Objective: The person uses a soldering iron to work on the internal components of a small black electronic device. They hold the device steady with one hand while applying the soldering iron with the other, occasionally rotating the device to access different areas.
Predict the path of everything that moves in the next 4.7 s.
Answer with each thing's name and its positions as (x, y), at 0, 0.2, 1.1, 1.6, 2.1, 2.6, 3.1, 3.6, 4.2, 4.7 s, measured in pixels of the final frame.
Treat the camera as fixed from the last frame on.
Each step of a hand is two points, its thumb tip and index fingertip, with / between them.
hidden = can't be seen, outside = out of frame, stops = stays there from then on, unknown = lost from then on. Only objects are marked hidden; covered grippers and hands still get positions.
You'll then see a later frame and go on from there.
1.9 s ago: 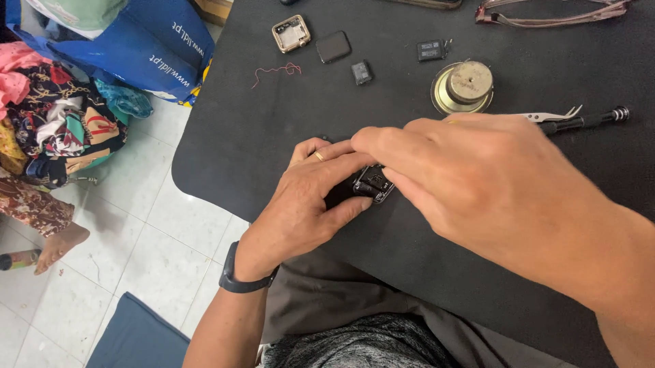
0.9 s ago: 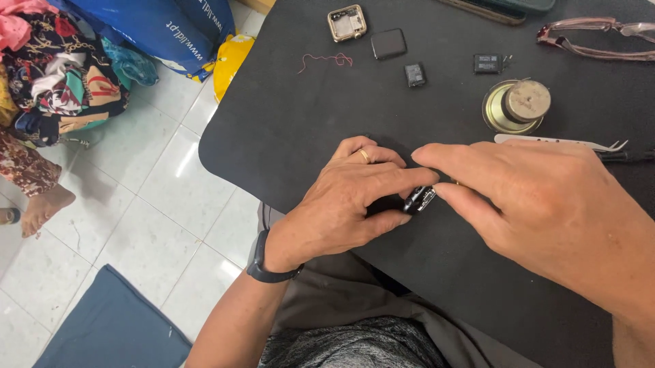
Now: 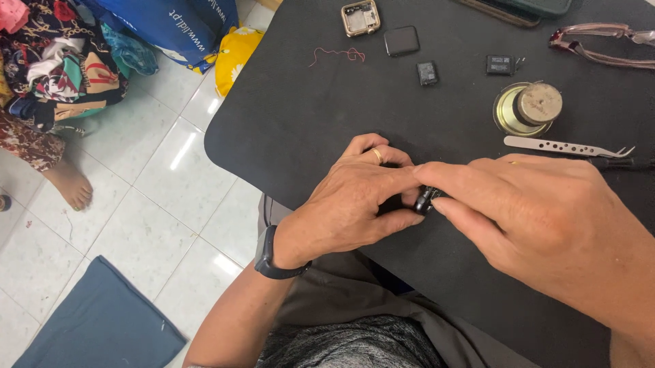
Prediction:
left hand: (419, 215)/(418, 199) (419, 212)/(430, 187) (423, 217)/(448, 179) (425, 215)/(446, 186) (422, 216)/(441, 182) (422, 215)/(444, 180) (423, 216)/(448, 173) (433, 215)/(451, 175) (424, 219)/(443, 183) (432, 213)/(443, 183)
right hand: (448, 185)/(418, 181) (447, 184)/(413, 181) (445, 204)/(409, 169) (441, 189)/(420, 170) (457, 206)/(412, 172) (453, 201)/(411, 169) (458, 189)/(408, 178) (458, 210)/(441, 224) (455, 199)/(414, 185) (456, 214)/(401, 189)

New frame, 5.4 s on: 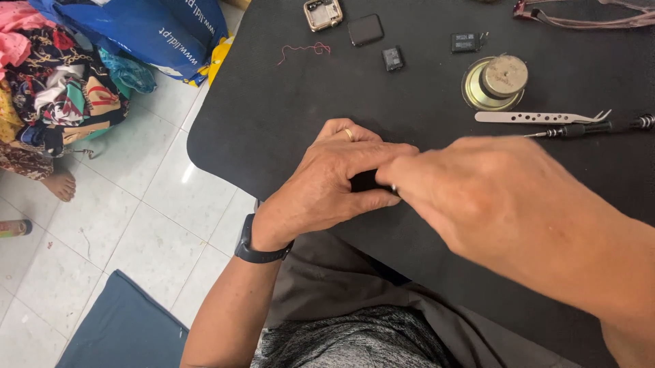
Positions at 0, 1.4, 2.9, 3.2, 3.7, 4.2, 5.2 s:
right hand: (421, 180)/(441, 207) (419, 185)/(407, 197) (412, 156)/(415, 184) (413, 171)/(395, 183) (409, 172)/(402, 185) (417, 173)/(425, 199) (416, 175)/(393, 154)

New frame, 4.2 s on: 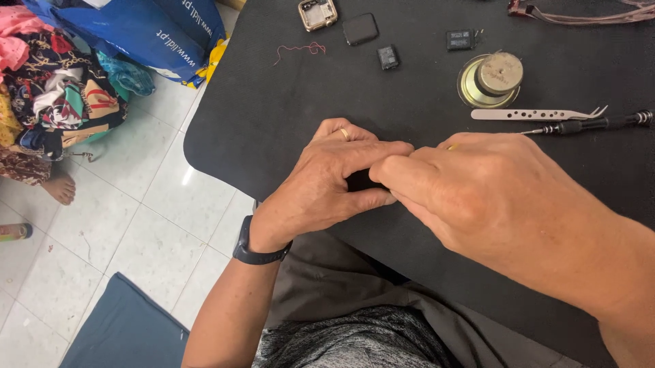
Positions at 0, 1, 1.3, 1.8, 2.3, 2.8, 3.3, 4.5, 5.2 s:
left hand: (398, 197)/(412, 154) (394, 196)/(415, 154) (396, 198)/(413, 155) (395, 199)/(413, 156) (393, 195)/(410, 160) (392, 195)/(413, 157) (389, 199)/(410, 170) (392, 202)/(408, 162) (396, 200)/(411, 159)
right hand: (411, 173)/(419, 198) (411, 175)/(387, 154) (410, 173)/(390, 154) (413, 172)/(384, 151) (420, 177)/(391, 162) (412, 171)/(387, 162) (409, 181)/(401, 184) (407, 175)/(415, 187) (428, 190)/(390, 192)

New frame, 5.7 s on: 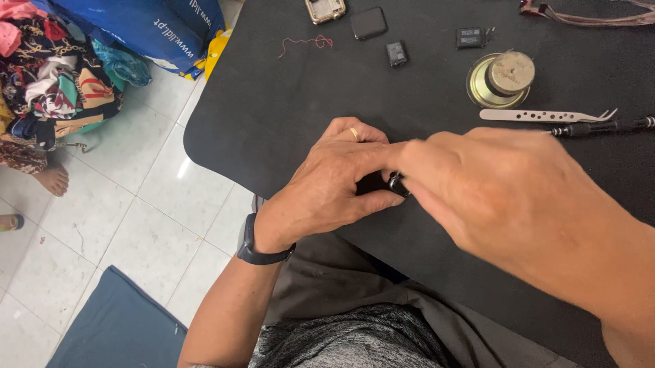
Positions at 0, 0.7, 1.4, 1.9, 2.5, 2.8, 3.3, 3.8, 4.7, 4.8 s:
left hand: (399, 197)/(408, 173) (408, 190)/(417, 157) (402, 197)/(418, 156) (406, 195)/(417, 154) (399, 199)/(420, 158) (398, 199)/(420, 157) (403, 200)/(418, 156) (411, 193)/(421, 156) (406, 198)/(417, 151) (401, 185)/(422, 158)
right hand: (421, 166)/(391, 155) (432, 188)/(398, 207) (428, 163)/(451, 205) (424, 172)/(407, 190) (429, 163)/(464, 205) (418, 175)/(445, 192) (432, 178)/(450, 217) (438, 183)/(441, 225) (424, 173)/(422, 199) (433, 193)/(392, 210)

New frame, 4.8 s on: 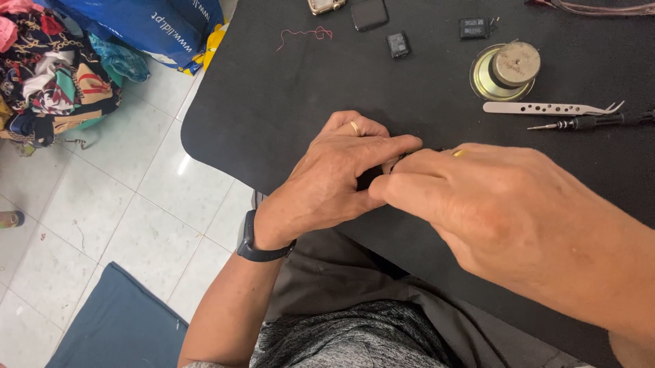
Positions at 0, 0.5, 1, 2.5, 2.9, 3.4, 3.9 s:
small black opened smartwatch body: hidden hidden (395, 181) (392, 177) (403, 175) (401, 167) (390, 173)
left hand: (400, 180)/(422, 152) (406, 192)/(421, 148) (402, 196)/(419, 149) (400, 193)/(420, 152) (401, 194)/(414, 145) (390, 198)/(421, 123) (404, 192)/(405, 151)
right hand: (433, 188)/(391, 205) (435, 176)/(422, 199) (430, 163)/(453, 203) (431, 151)/(461, 201) (427, 165)/(408, 151) (514, 131)/(508, 102) (521, 131)/(533, 92)

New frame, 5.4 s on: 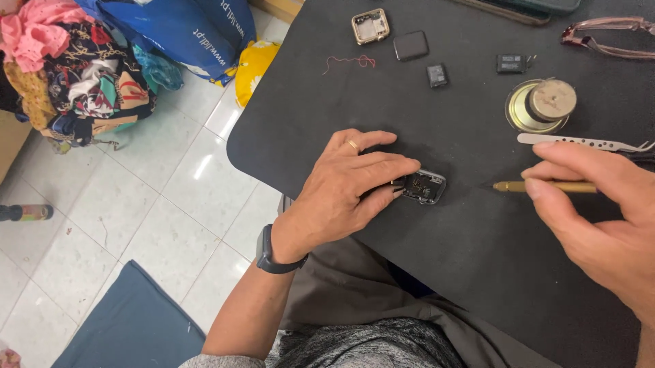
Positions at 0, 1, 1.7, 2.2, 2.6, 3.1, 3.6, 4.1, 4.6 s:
small black opened smartwatch body: (424, 186) (416, 191) (414, 188) (415, 183) (415, 177) (417, 184) (412, 196) (412, 196) (428, 173)
gold precision screwdriver: (548, 187) (539, 190) (543, 197) (545, 194) (543, 194) (542, 197) (540, 198) (539, 197) (502, 191)
left hand: (397, 181)/(414, 167) (394, 189)/(408, 177) (392, 184)/(402, 172) (395, 180)/(402, 167) (387, 171)/(402, 166) (415, 202)/(414, 161) (389, 202)/(416, 173) (402, 197)/(401, 184) (405, 168)/(431, 145)
right hand: (539, 179)/(541, 145) (529, 193)/(530, 156) (543, 212)/(540, 158) (536, 203)/(545, 153) (528, 194)/(535, 158) (526, 196)/(532, 161) (532, 202)/(535, 164) (528, 194)/(532, 162) (553, 186)/(530, 179)

